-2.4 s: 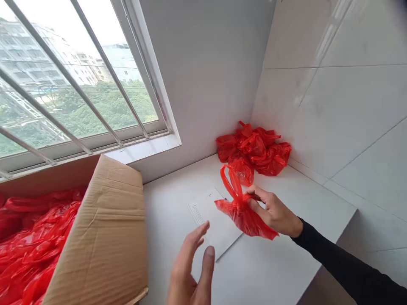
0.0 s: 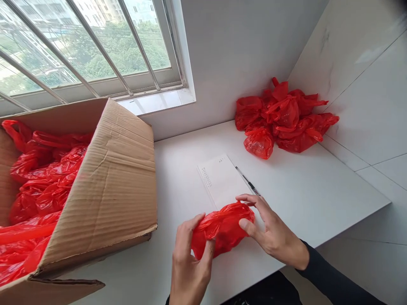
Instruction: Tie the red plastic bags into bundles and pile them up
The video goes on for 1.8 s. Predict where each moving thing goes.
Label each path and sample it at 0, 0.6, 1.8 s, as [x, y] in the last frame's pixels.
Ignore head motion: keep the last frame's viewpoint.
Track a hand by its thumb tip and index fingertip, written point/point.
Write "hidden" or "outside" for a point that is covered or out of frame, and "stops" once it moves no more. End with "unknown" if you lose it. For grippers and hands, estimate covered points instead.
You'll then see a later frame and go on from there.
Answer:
left hand: [206, 235]/[201, 220] [202, 232]/[200, 233] [209, 242]/[198, 246]
right hand: [244, 218]/[240, 203] [257, 202]/[250, 203] [236, 237]/[228, 240]

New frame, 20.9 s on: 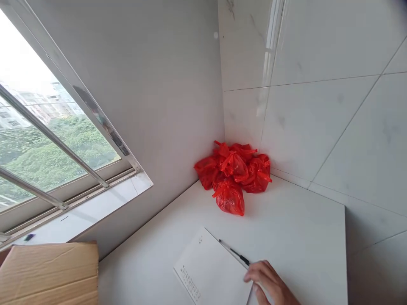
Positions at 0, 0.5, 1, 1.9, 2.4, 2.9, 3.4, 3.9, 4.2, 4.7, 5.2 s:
red plastic bag: [230, 197] [229, 201] outside outside outside outside outside outside outside outside outside

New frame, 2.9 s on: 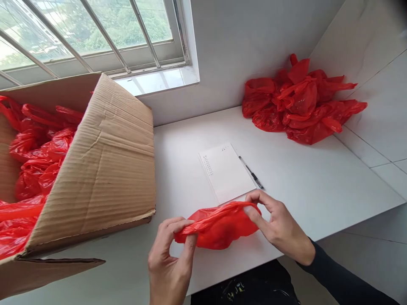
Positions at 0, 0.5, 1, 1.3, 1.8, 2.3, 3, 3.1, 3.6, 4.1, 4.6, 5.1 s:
red plastic bag: [219, 225] [209, 223] [212, 226] [211, 226] [207, 229] [209, 229] [212, 229] [212, 229] [214, 238] [214, 234] [219, 220] [219, 217]
left hand: [198, 230]/[199, 227] [188, 229]/[188, 226] [209, 232]/[199, 233] [195, 227]/[188, 213] [201, 231]/[189, 223] [194, 226]/[193, 222] [197, 238]/[193, 218] [204, 243]/[199, 219] [197, 225]/[198, 214] [199, 226]/[200, 212] [214, 220]/[207, 209] [210, 220]/[205, 206]
right hand: [242, 210]/[240, 210] [225, 235]/[214, 231] unknown

